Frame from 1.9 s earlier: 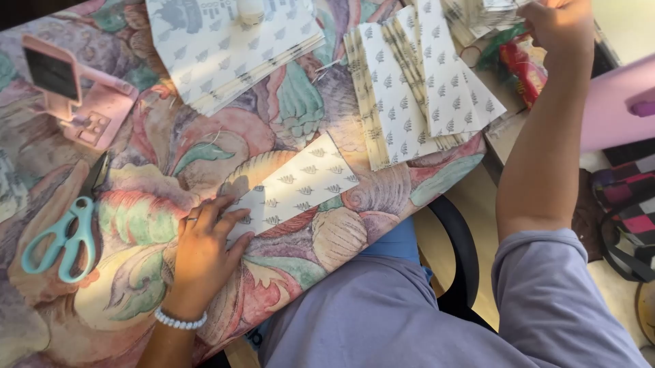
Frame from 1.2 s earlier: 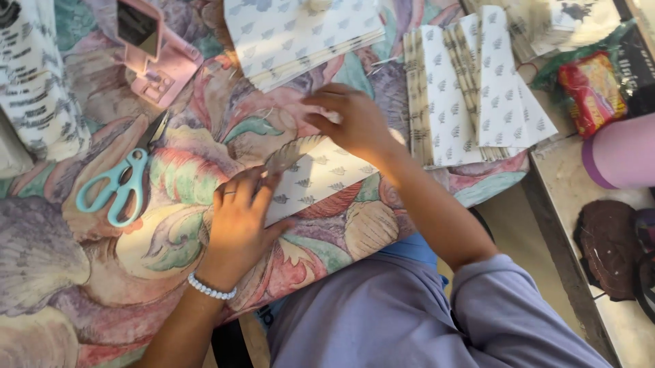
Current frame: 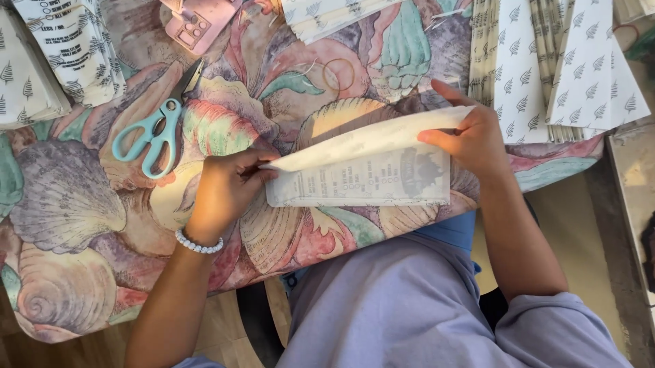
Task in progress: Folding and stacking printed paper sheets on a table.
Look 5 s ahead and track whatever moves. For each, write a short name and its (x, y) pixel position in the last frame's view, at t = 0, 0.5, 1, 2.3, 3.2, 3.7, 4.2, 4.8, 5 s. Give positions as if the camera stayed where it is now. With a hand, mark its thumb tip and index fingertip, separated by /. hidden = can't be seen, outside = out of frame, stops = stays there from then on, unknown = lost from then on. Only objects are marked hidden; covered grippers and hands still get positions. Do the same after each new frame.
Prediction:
bundle of fern-printed paper sheets: (363, 164) (368, 173) (436, 165) (390, 164) (360, 158) (360, 158) (358, 178) (381, 162) (376, 162)
left hand: (277, 170)/(275, 159) (263, 178)/(268, 176) (296, 218)/(290, 197) (274, 181)/(276, 183) (290, 211)/(286, 206) (289, 213)/(284, 208) (278, 197)/(263, 167) (298, 216)/(290, 197) (293, 210)/(293, 200)
right hand: (412, 148)/(425, 106) (453, 150)/(453, 139) (567, 136)/(554, 109) (508, 131)/(490, 113) (444, 101)/(464, 102) (454, 124)/(439, 103) (422, 145)/(415, 137) (547, 165)/(492, 129) (503, 145)/(479, 133)

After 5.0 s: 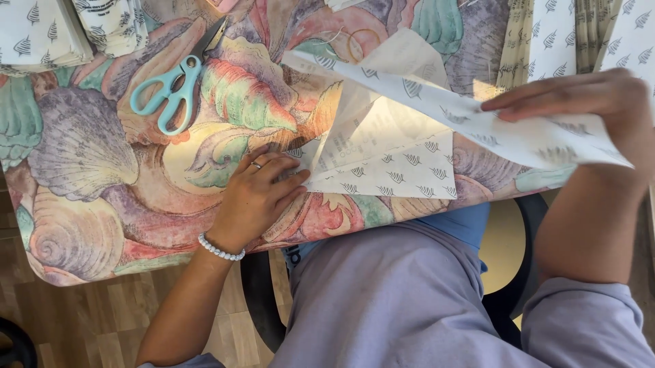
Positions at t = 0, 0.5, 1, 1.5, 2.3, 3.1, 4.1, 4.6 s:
bundle of fern-printed paper sheets: (394, 143) (381, 165) (388, 185) (378, 157) (373, 175) (361, 168) (439, 90) (394, 97)
left hand: (304, 184)/(306, 174) (313, 193)/(302, 186) (313, 161)/(309, 153) (312, 179)/(287, 144) (334, 187)/(330, 168) (328, 195)/(342, 165) (441, 129)/(406, 106) (375, 129)/(320, 91)
right hand: (531, 132)/(506, 119) (486, 80)/(480, 62) (528, 145)/(508, 140) (458, 158)/(438, 152) (372, 172)/(370, 125) (355, 164)/(359, 157) (430, 125)/(451, 83) (421, 108)/(418, 103)

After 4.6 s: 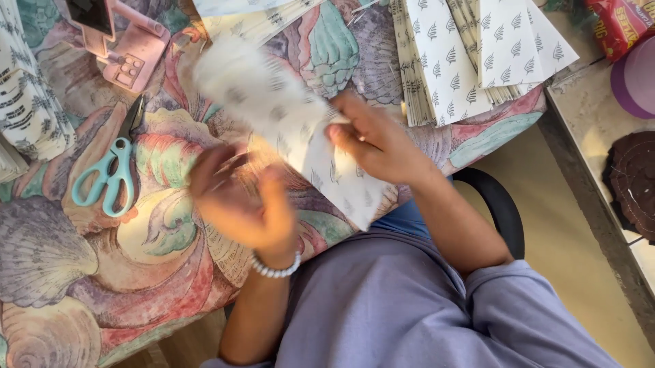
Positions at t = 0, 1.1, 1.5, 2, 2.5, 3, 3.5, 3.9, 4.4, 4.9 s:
bundle of fern-printed paper sheets: (297, 128) (324, 155) (345, 188) stops
bundle of fern-printed paper sheets: hidden (434, 42) (322, 131) (358, 151) (376, 147) (383, 156) (420, 167) (389, 160) (393, 163) (426, 174)
left hand: (275, 166)/(219, 147) (294, 119)/(302, 120) (288, 132)/(274, 83) (291, 134)/(292, 121) (282, 127)/(277, 119) (288, 124)/(285, 116) (286, 144)/(293, 143) (287, 141)/(285, 108) (293, 133)/(299, 133) (301, 159)/(294, 158)
right hand: (329, 129)/(327, 124) (455, 82)/(445, 89) (374, 158)/(372, 157) (411, 147)/(458, 72) (438, 138)/(447, 132) (462, 152)/(467, 142) (568, 171)/(538, 139) (455, 160)/(445, 145) (480, 157)/(472, 142) (598, 216)/(535, 124)

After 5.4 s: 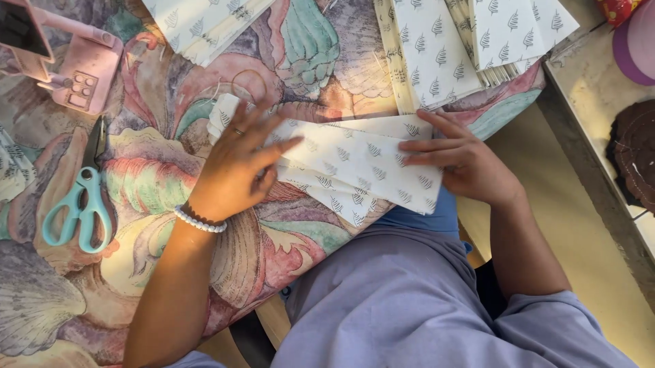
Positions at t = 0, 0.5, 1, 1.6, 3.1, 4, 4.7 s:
bundle of fern-printed paper sheets: (358, 158) (361, 207) stops
bundle of fern-printed paper sheets: hidden (429, 38) (381, 157) (492, 41) (374, 149) (375, 142) (376, 143)
bundle of fern-printed paper sheets: hidden hidden (396, 124) (337, 119) stops
left hand: (280, 161)/(297, 139) (307, 186)/(302, 167) (301, 156)/(275, 94) (302, 159)/(278, 100) (285, 137)/(289, 134) (285, 143)/(292, 132) (292, 143)/(285, 139)
right hand: (428, 174)/(407, 165) (423, 96)/(423, 88) (464, 199)/(460, 196) (542, 54)/(543, 57) (428, 203)/(439, 160) (439, 102)/(440, 95) (443, 122)/(464, 98)

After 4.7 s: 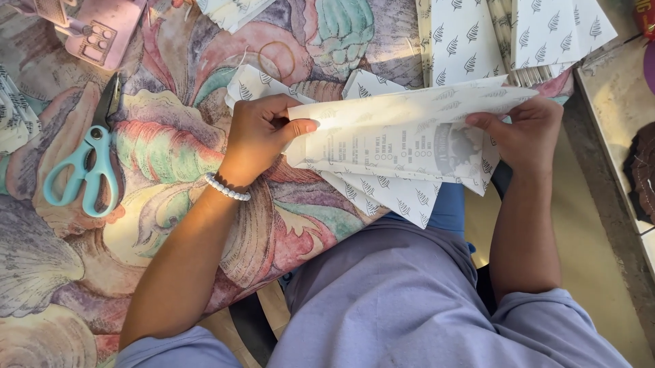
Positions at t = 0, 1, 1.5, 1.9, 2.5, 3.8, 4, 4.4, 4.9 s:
bundle of fern-printed paper sheets: (399, 133) (434, 143) (477, 150) (456, 173) (419, 152) (415, 162) (397, 167) (395, 170) (399, 195)
bundle of fern-printed paper sheets: (374, 87) (374, 87) (374, 87) (374, 87) (374, 87) (374, 87) (374, 87) (374, 87) (572, 111)
left hand: (316, 123)/(308, 118) (309, 130)/(317, 127) (328, 156)/(323, 148) (320, 141)/(315, 81) (324, 144)/(329, 103) (326, 158)/(306, 140) (314, 164)/(342, 132) (328, 160)/(346, 141) (324, 149)/(343, 137)
right hand: (467, 119)/(491, 97) (544, 129)/(544, 117) (619, 146)/(612, 125) (556, 163)/(551, 144) (489, 141)/(488, 133) (470, 187)/(463, 167) (460, 193)/(442, 184) (486, 179)/(464, 155) (651, 169)/outside

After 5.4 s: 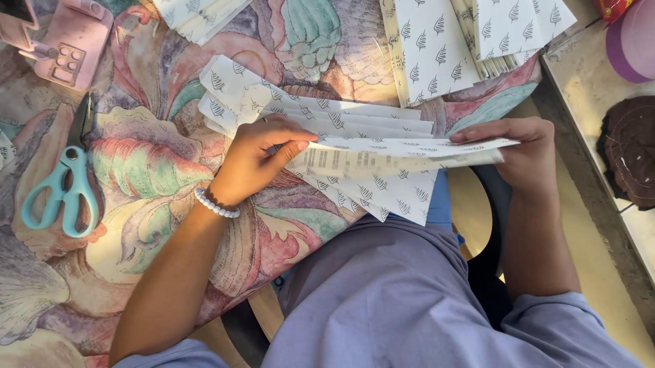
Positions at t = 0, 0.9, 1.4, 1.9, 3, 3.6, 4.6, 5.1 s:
bundle of fern-printed paper sheets: (404, 153) (387, 146) (476, 149) (421, 160) (476, 165) (390, 160) (376, 170) (376, 170)
bundle of fern-printed paper sheets: hidden hidden hidden (431, 47) (431, 47) (431, 47) (383, 108) (426, 147)
left hand: (305, 144)/(316, 135) (295, 138)/(296, 125) (297, 154)/(302, 159) (307, 161)/(312, 117) (314, 166)/(314, 153) (321, 175)/(327, 143) (317, 150)/(296, 87) (315, 159)/(288, 80)
right hand: (467, 152)/(466, 135) (452, 141)/(467, 109) unknown

